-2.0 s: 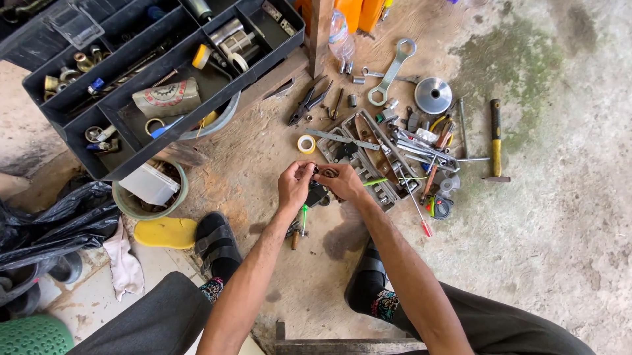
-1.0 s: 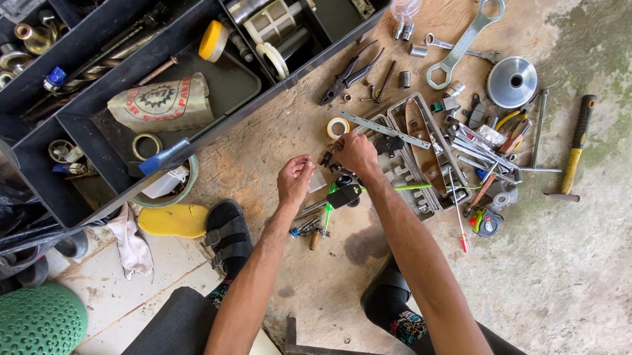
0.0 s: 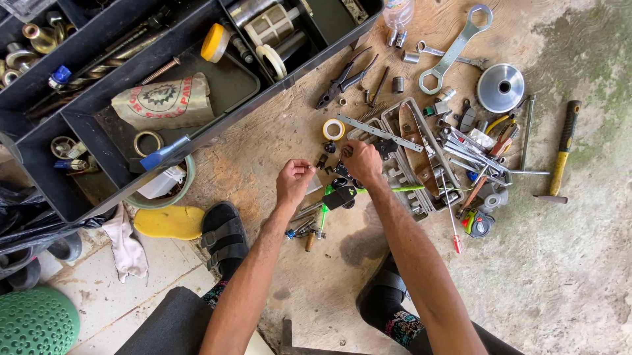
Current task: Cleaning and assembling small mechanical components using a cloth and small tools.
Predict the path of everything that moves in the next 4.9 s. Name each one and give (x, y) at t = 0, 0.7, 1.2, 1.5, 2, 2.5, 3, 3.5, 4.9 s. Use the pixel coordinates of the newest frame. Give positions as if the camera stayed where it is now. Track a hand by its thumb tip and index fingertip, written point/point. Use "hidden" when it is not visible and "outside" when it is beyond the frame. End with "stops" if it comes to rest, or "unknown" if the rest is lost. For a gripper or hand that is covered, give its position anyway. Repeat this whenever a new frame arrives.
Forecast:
brown cleaning cloth: (348, 151) (358, 148) (362, 146) (361, 148) (381, 166) (401, 180) (406, 161) hidden (356, 174)
small clear plastic lid: hidden (345, 156) (345, 156) (345, 156) (345, 156) (354, 155) (366, 153) (354, 153) (329, 157)
left hand: (313, 168)/(309, 165) (310, 167)/(310, 162) (312, 169)/(310, 158) (309, 171)/(308, 158) (333, 174)/(333, 159) (335, 159)/(347, 149) (363, 159)/(365, 124) (360, 145)/(351, 123) (330, 148)/(323, 137)
right hand: (342, 156)/(345, 146) (347, 148)/(356, 152) (351, 144)/(357, 148) (352, 148)/(359, 148) (367, 161)/(382, 156) (387, 179)/(384, 177) (389, 150)/(394, 141) (366, 182)/(362, 151) (365, 171)/(360, 175)

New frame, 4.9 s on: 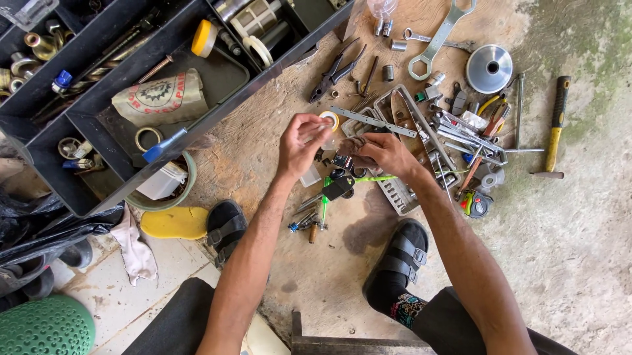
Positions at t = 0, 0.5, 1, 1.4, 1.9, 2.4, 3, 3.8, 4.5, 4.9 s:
brown cleaning cloth: (354, 151) (355, 142) (357, 132) (357, 132) (357, 132) (357, 132) (358, 132) (385, 203) (497, 325) (427, 294)
small black component with metal contacts: hidden hidden hidden hidden hidden (330, 150) (323, 143) (357, 154) (408, 194) (374, 208)
small clear plastic lid: (327, 139) (298, 140) (295, 137) (294, 142) (287, 151) hidden hidden hidden (310, 255) hidden
black rectangular switch housing: (342, 161) (336, 152) (330, 144) (325, 137) (337, 153) (341, 155) stops
left hand: (327, 130)/(319, 120) (296, 134)/(292, 124) (292, 136)/(290, 127) (288, 137)/(291, 128) (294, 156)/(286, 139) (325, 147)/(325, 138) (324, 148)/(323, 135) (366, 171)/(359, 145) (408, 215)/(411, 177) (375, 228)/(370, 187)
right hand: (362, 151)/(358, 155) (343, 150)/(343, 134) (326, 141)/(327, 125) (318, 141)/(325, 126) (324, 156)/(333, 143) (329, 158)/(332, 142) (361, 145)/(358, 125) (382, 171)/(376, 145) (437, 239)/(432, 203) (388, 225)/(389, 186)

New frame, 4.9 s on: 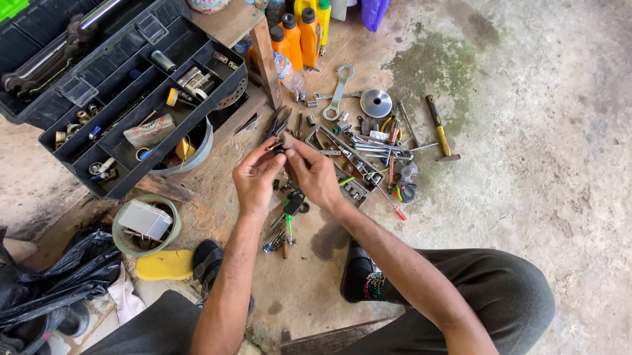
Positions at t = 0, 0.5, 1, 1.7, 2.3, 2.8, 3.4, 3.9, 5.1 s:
brown cleaning cloth: (290, 148) (246, 173) (251, 152) (289, 143) (283, 155) (270, 159) (271, 147) (295, 152) (303, 154)
small black component with metal contacts: (278, 149) (238, 151) (247, 152) (259, 144) (280, 146) (250, 140) (263, 148) (270, 140) (292, 148)
left hand: (282, 159)/(274, 139) (238, 159)/(228, 144) (255, 159)/(248, 138) (253, 153)/(249, 128) (281, 159)/(274, 137) (243, 148)/(240, 132) (269, 158)/(262, 140) (267, 154)/(260, 140) (289, 162)/(282, 154)
right hand: (289, 155)/(286, 140) (253, 182)/(247, 167) (265, 157)/(260, 143) (298, 135)/(296, 133) (290, 139)/(285, 127) (278, 161)/(270, 149) (273, 154)/(271, 135) (305, 133)/(296, 121) (307, 135)/(303, 128)

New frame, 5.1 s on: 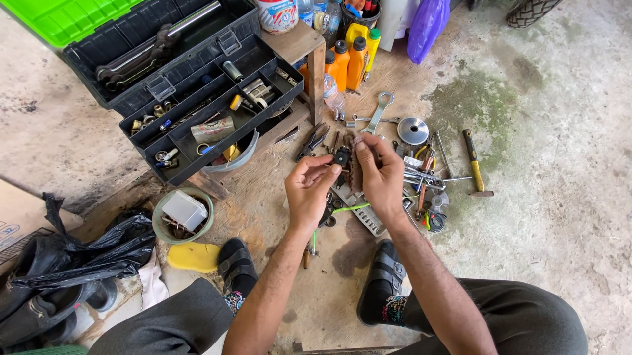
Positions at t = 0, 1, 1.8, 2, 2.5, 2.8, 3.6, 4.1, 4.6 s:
brown cleaning cloth: (357, 163) (347, 167) (339, 171) (345, 175) (348, 195) (347, 199) (352, 199) stops
small black component with metal contacts: (342, 157) (330, 166) (318, 155) (319, 159) (315, 179) (315, 190) stops
left hand: (337, 169)/(331, 161) (333, 173)/(328, 166) (317, 165)/(310, 160) (316, 169)/(310, 163) (313, 187)/(308, 183) (313, 194)/(309, 191) (311, 194)/(308, 189) (300, 218)/(296, 198) (302, 209)/(293, 190)
right hand: (359, 146)/(355, 139) (339, 163)/(340, 154) (325, 166)/(329, 156) (330, 171)/(332, 161) (348, 199)/(346, 179) (350, 202)/(343, 183) (315, 191)/(316, 190) (318, 195)/(322, 194) (318, 192)/(322, 190)

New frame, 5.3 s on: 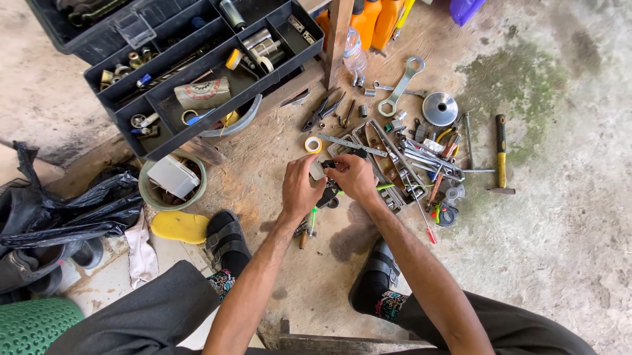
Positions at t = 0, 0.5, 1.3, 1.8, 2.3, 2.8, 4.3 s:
small black component with metal contacts: (328, 165) (330, 184) (341, 209) (330, 211) hidden hidden (290, 177)
small clear plastic box: (317, 171) (321, 200) (339, 229) (326, 225) (295, 186) (285, 182) (290, 177)
left hand: (323, 178)/(315, 153) (328, 200)/(321, 174) (340, 226)/(333, 202) (329, 224)/(321, 202) (302, 192)/(291, 171) (293, 189)/(282, 171) (271, 164)/(262, 153)
right hand: (327, 171)/(335, 159) (329, 189)/(336, 177) (344, 208)/(345, 201) (331, 209)/(332, 203) (303, 183)/(301, 179) (291, 182)/(291, 181) (273, 156)/(265, 142)

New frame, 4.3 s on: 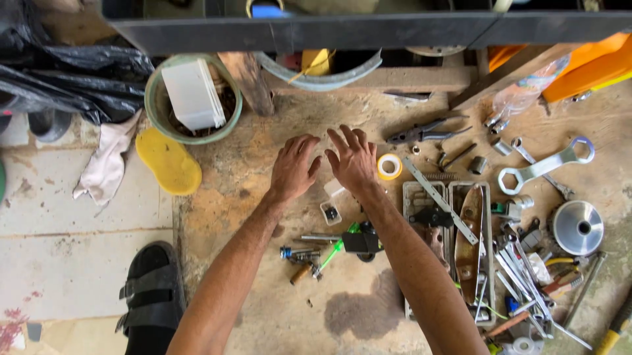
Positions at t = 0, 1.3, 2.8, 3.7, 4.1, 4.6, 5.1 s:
brown cleaning cloth: (433, 242) (433, 242) (433, 242) (433, 242) (433, 242) (425, 243) (463, 252)
left hand: (319, 161)/(316, 140) (318, 141)/(312, 104) (316, 142)/(316, 124) (325, 142)/(329, 137) (353, 167)/(356, 164) (393, 225)/(396, 220) (474, 255)/(485, 238)
right hand: (328, 153)/(330, 130) (325, 112)/(326, 99) (333, 134)/(328, 126) (355, 175)/(351, 164) (384, 201)/(381, 190) (415, 252)/(442, 240) (472, 248)/(475, 245)

